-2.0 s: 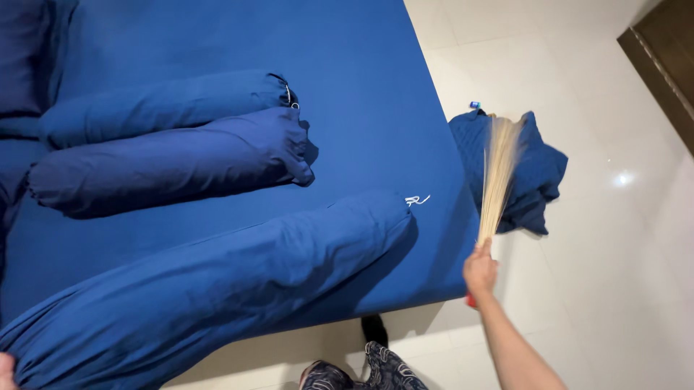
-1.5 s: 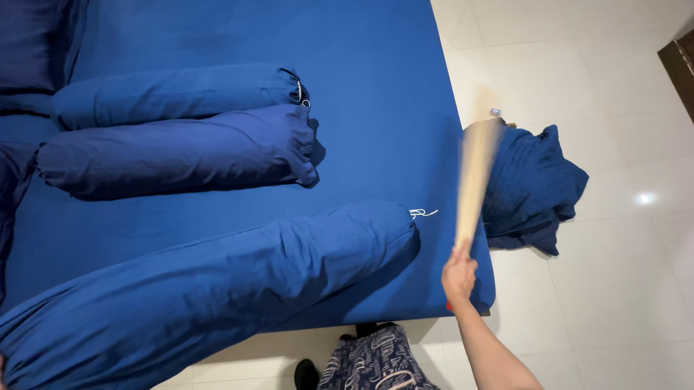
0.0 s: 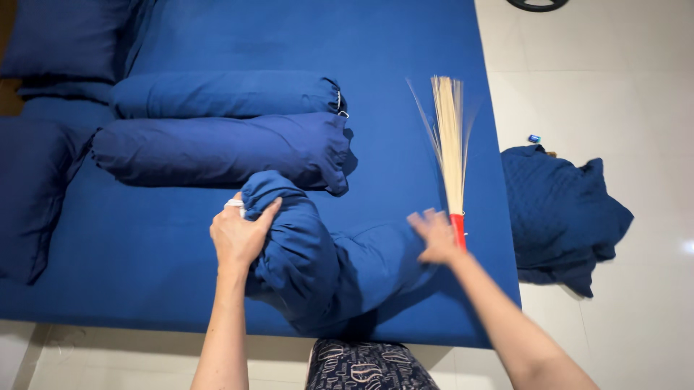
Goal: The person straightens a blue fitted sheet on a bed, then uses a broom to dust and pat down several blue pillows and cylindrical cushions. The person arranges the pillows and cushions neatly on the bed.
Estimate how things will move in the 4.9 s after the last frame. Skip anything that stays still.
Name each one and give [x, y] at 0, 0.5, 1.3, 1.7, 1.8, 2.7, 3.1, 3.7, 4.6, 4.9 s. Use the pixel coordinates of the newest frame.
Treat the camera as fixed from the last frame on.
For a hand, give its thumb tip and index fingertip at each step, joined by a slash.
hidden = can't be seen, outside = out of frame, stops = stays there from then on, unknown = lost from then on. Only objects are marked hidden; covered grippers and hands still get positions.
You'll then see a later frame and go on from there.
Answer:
blue bolster with white drawstrings: [331, 271] [274, 292] [356, 302] [401, 301] [395, 292] [218, 58] [271, 101] [358, 113] [346, 125] [346, 125]
left hand: [280, 200]/[253, 194] [111, 297]/[106, 293] [195, 262]/[195, 258] [242, 265]/[236, 262] [227, 268]/[223, 267] [53, 72]/[10, 76] [116, 95]/[78, 90] [345, 151]/[328, 122] [479, 309]/[464, 280] [562, 351]/[543, 314]
right hand: [423, 259]/[416, 220] [393, 311]/[385, 289] [503, 385]/[504, 365] [542, 366]/[540, 342] [535, 344]/[532, 321] [368, 74]/[366, 56] [387, 98]/[390, 85] [387, 179]/[407, 172] [511, 348]/[513, 328] outside

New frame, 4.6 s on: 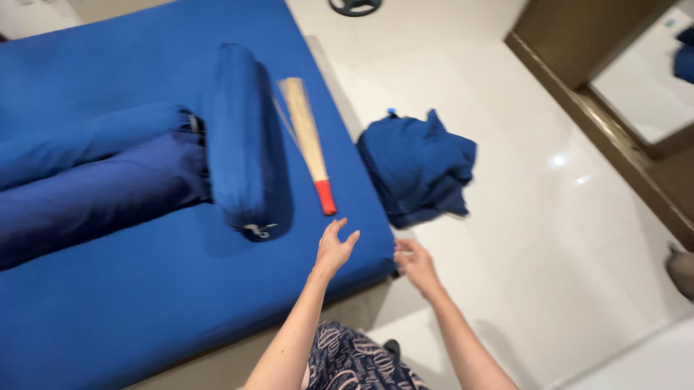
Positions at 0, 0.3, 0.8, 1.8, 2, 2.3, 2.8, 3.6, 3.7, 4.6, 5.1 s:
left hand: [357, 234]/[344, 220] [410, 231]/[396, 215] [506, 204]/[488, 188] [574, 81]/[552, 78] [563, 57]/[541, 58] [526, 30]/[506, 36] outside outside outside [264, 9]/[257, 22] [244, 45]/[243, 57]
right hand: [398, 256]/[396, 242] [511, 263]/[510, 250] [637, 262]/[633, 251] [639, 89]/[632, 84] [624, 46]/[616, 43] [589, 8]/[579, 7] outside outside outside outside/[244, 1] [208, 61]/[192, 63]

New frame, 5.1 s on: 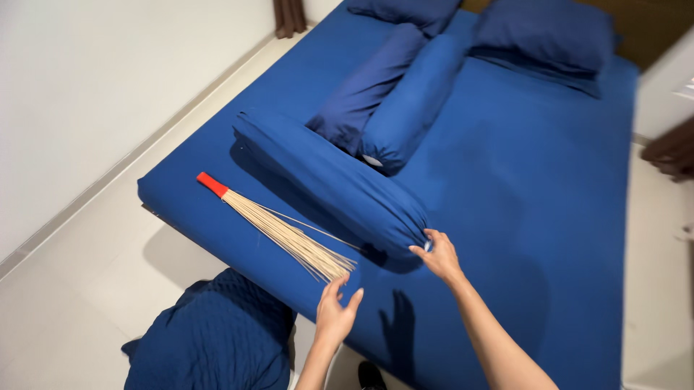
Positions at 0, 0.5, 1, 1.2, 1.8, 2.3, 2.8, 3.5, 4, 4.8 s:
blue bolster with white drawstrings: [334, 184] [321, 164] [370, 165] [432, 179] [597, 298] [577, 310] [586, 280] [552, 188] [536, 152] [495, 109]
left hand: [359, 293]/[345, 277] [362, 264]/[344, 257] [378, 251]/[352, 235] [379, 249]/[349, 215] [426, 268]/[433, 242] [443, 272]/[453, 259] [475, 264]/[481, 253] [472, 205]/[476, 192] [481, 184]/[481, 173] [470, 148]/[467, 139]
right hand: [410, 248]/[426, 229] [371, 207]/[388, 172] [400, 185]/[413, 179] [455, 190]/[467, 186] [653, 318]/[680, 318] [664, 348]/[680, 324] [663, 309]/[674, 289] [618, 197]/[623, 179] [590, 133]/[590, 117] [519, 81]/[513, 70]

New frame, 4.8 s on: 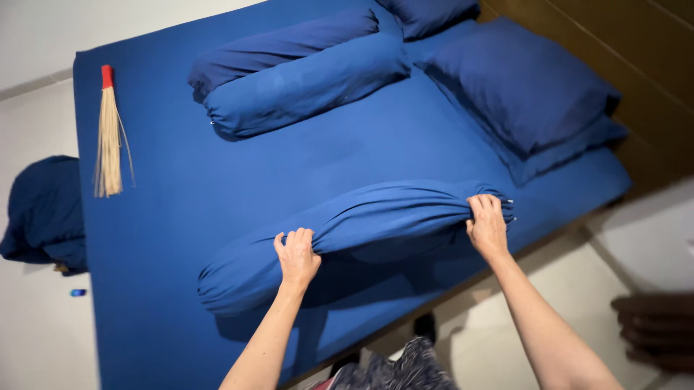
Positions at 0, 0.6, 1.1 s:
blue bolster with white drawstrings: [358, 230] [350, 189] [349, 185]
left hand: [306, 249]/[312, 237] [322, 209]/[292, 186] [278, 189]/[243, 196]
right hand: [470, 220]/[469, 200] [439, 189]/[462, 166] [438, 168]/[453, 171]

